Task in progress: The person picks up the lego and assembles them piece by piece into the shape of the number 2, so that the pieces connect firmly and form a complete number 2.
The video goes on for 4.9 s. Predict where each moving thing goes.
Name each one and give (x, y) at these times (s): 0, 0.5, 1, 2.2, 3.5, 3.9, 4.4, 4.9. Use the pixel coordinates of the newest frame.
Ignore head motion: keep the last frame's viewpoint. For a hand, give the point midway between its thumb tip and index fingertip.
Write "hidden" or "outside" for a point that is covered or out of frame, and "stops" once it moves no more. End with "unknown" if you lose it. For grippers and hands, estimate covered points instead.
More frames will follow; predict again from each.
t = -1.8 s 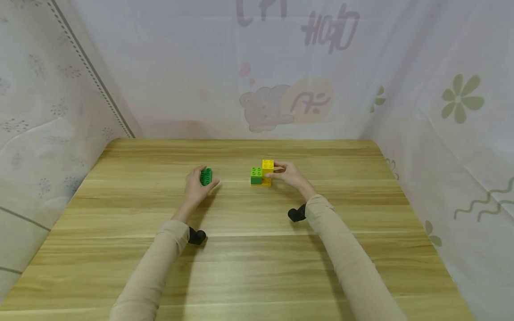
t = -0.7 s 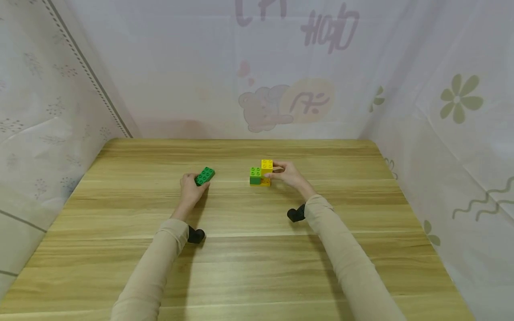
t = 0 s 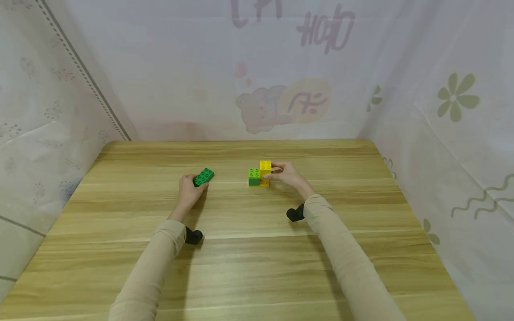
flat dark green rectangular lego brick: (203, 177) (211, 169) (223, 161) (242, 151) (257, 155) (259, 157) (260, 160) (261, 161)
left hand: (194, 180) (202, 171) (214, 164) (235, 154) (249, 156) (250, 159) (253, 161) (253, 163)

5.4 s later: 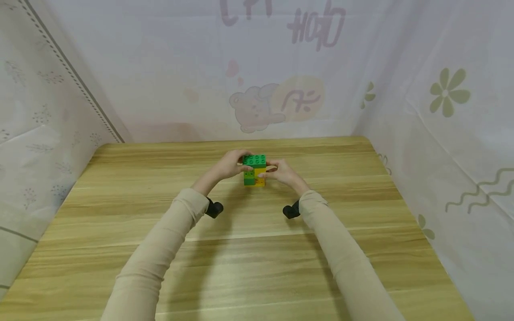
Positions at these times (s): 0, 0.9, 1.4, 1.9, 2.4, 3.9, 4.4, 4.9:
left hand: (247, 162) (246, 164) (241, 170) (241, 175) (241, 175) (241, 177) (241, 179) (242, 184)

